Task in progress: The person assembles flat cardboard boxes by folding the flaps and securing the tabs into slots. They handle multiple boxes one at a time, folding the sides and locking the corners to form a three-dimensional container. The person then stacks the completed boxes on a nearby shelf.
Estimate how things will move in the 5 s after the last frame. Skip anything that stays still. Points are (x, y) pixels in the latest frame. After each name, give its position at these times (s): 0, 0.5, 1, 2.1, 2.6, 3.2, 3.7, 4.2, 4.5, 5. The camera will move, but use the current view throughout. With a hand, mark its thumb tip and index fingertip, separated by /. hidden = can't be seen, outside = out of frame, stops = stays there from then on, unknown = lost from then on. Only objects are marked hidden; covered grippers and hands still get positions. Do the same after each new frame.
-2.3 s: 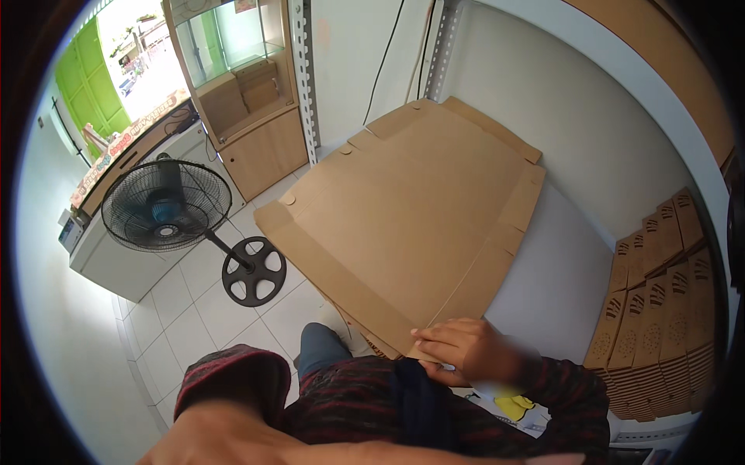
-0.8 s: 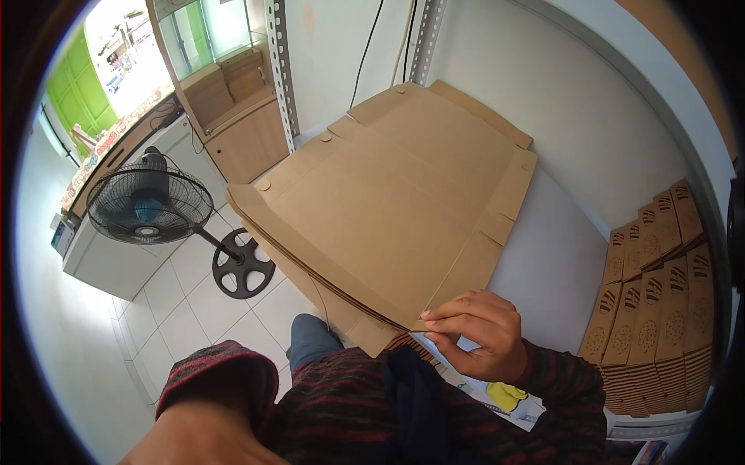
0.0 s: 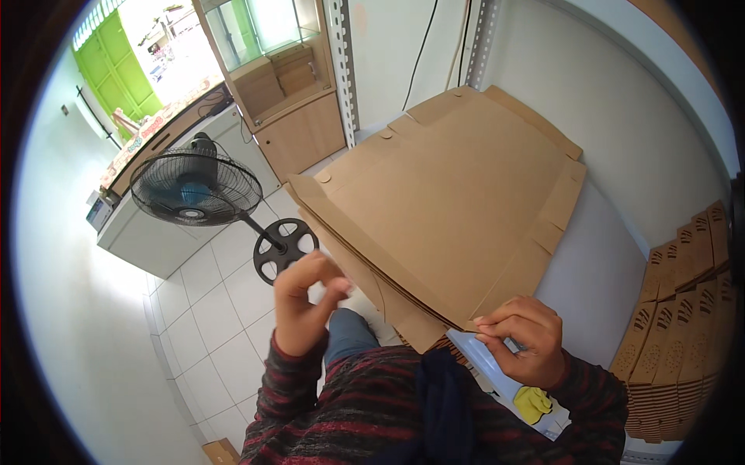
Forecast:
flat brown cardboard box blank: (452, 193) (453, 190) (458, 183) (459, 188) (465, 173) (464, 187) (472, 174) (476, 183) (493, 182) (518, 170)
left hand: (351, 285)/(338, 293) (378, 274)/(380, 262) (398, 246)/(391, 242) (413, 338)/(426, 329) (433, 363)/(448, 306) (411, 297)/(420, 271) (391, 259)/(420, 221) (315, 283)/(314, 262) (370, 296)/(379, 285) (363, 280)/(338, 263)
right hand: (479, 335)/(489, 336) (477, 338)/(487, 339) (479, 331)/(492, 313) (485, 311)/(488, 304) (531, 277)/(541, 273) (533, 298)/(535, 261) (589, 209)/(568, 199) (562, 217)/(559, 205) (588, 208)/(589, 196) (613, 218)/(610, 206)

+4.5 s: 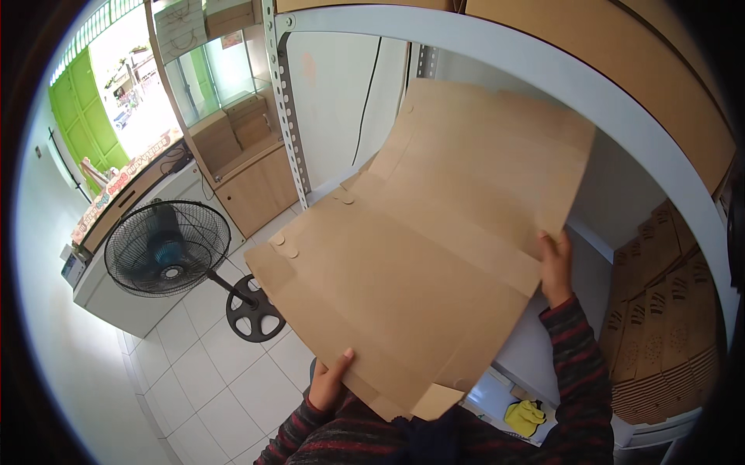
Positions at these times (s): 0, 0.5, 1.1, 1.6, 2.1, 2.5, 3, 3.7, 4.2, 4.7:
flat brown cardboard box blank: (442, 227) (469, 206) (502, 196) (478, 234) (471, 234) (464, 237) (458, 228) (467, 223) stops
left hand: (339, 349)/(348, 336) (331, 335)/(306, 321) (386, 311)/(366, 261) (342, 261)/(344, 232) (350, 315)/(356, 294) (355, 274)/(342, 282) (348, 264)/(339, 280) (370, 298)/(372, 264) (345, 288)/(331, 261) (342, 274)/(318, 244)
right hand: (542, 231)/(541, 219) (570, 234)/(565, 223) (593, 247)/(587, 233) (545, 287)/(538, 282) (575, 286)/(568, 282) (443, 332)/(450, 310) (445, 307)/(454, 300) (450, 276)/(447, 258) (461, 273)/(465, 262) (462, 269)/(469, 258)

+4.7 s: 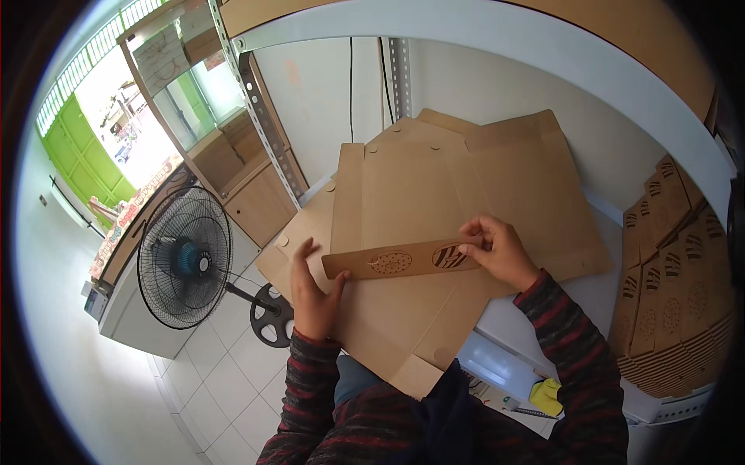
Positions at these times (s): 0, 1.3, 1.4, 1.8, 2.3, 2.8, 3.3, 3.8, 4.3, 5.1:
flat brown cardboard box blank: (462, 201) (462, 210) (462, 210) (445, 208) (436, 204) (446, 194) (434, 197) (432, 217) (443, 223) (436, 213)
left hand: (340, 269)/(312, 243) (371, 299)/(375, 298) (370, 298)/(376, 297) (323, 261)/(326, 257) (313, 266)/(314, 261) (377, 282)/(379, 274) (388, 287)/(396, 279) (365, 287)/(375, 281) (425, 315)/(438, 286) (436, 284)/(434, 280)
right hand: (460, 250)/(465, 238) (486, 251)/(490, 226) (484, 253)/(489, 227) (500, 304)/(491, 248) (516, 250)/(518, 248) (498, 256)/(504, 247) (494, 252)/(510, 240) (524, 320)/(525, 264) (532, 351)/(535, 289) (541, 348)/(542, 314)

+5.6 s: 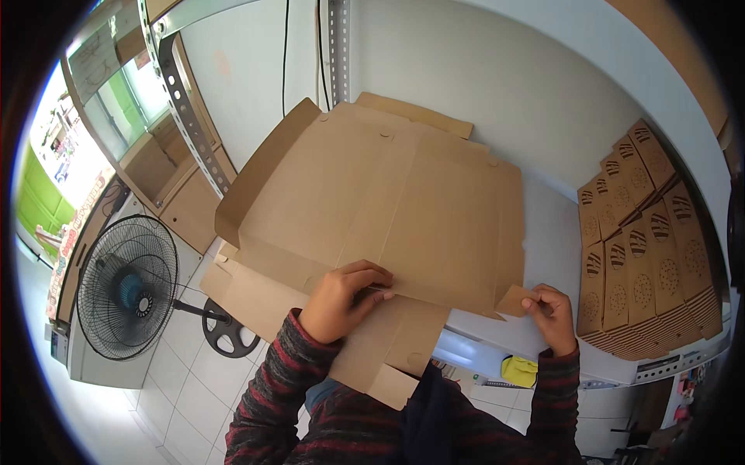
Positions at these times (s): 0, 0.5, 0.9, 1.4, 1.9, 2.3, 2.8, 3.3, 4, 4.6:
flat brown cardboard box blank: (382, 203) (381, 204) (386, 212) (429, 200) (421, 224) (429, 219) (450, 203) (455, 171) (386, 199) (373, 205)
left hand: (384, 295)/(387, 284) (389, 290)/(385, 282) (384, 303)/(384, 295) (362, 290)/(369, 288) (334, 292)/(339, 290) (310, 236)/(290, 221) (324, 209)/(331, 174) (282, 161)/(285, 109) (309, 174)/(285, 163) (277, 186)/(275, 160)
right hand: (520, 305)/(527, 307) (513, 280)/(531, 228) (529, 188)/(530, 190) (594, 185)/(589, 182) (557, 212)/(558, 218) (606, 208)/(598, 205) (641, 226)/(635, 211) (632, 246)/(651, 231) (522, 284)/(513, 251) (520, 310)/(511, 277)

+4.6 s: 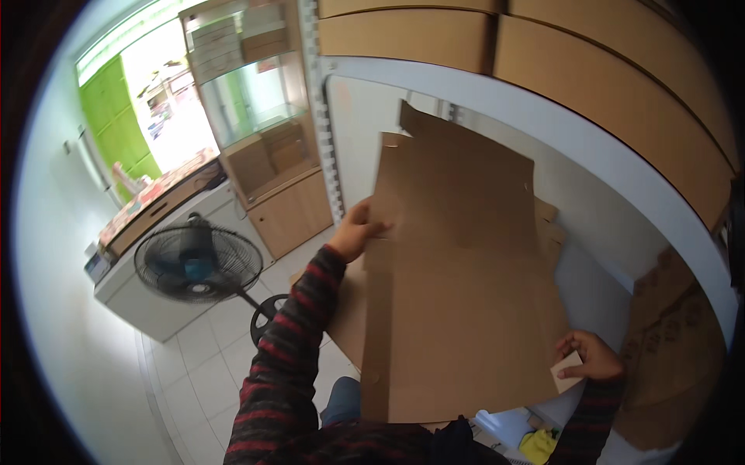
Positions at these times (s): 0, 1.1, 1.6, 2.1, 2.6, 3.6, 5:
flat brown cardboard box blank: (463, 262) (489, 232) (486, 237) (486, 244) (488, 251) (484, 252) (479, 248)
left hand: (388, 224)/(390, 202) (441, 184)/(433, 161) (358, 263)/(384, 251) (359, 298)/(370, 276) (374, 316)/(388, 305) (360, 291)/(363, 279) (386, 307)/(402, 288)
right hand: (557, 380)/(559, 350) (565, 288)/(572, 283) (567, 288)/(571, 283) (567, 283)/(568, 280) (552, 290)/(569, 280) (522, 367)/(521, 364) (523, 360)/(553, 341)

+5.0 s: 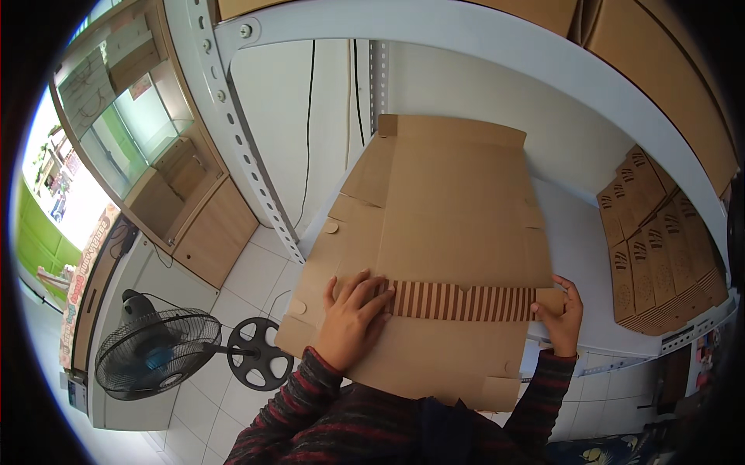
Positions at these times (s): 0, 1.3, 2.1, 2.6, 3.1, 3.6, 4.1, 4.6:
flat brown cardboard box blank: (454, 215) (449, 234) (441, 237) (435, 235) (432, 237) (429, 239) (432, 232) (439, 236)
left hand: (383, 317)/(392, 289) (473, 353)/(480, 354) (477, 362)/(478, 353) (484, 370)/(497, 356) (477, 380)/(492, 367) (462, 371)/(476, 354) (404, 348)/(419, 333) (424, 358)/(433, 349)
right hand: (533, 306)/(552, 278) (510, 325)/(514, 310) (491, 337)/(496, 309) (532, 294)/(538, 279) (528, 304)/(522, 280) (499, 313)/(491, 287) (526, 217)/(530, 217) (539, 199)/(530, 211)

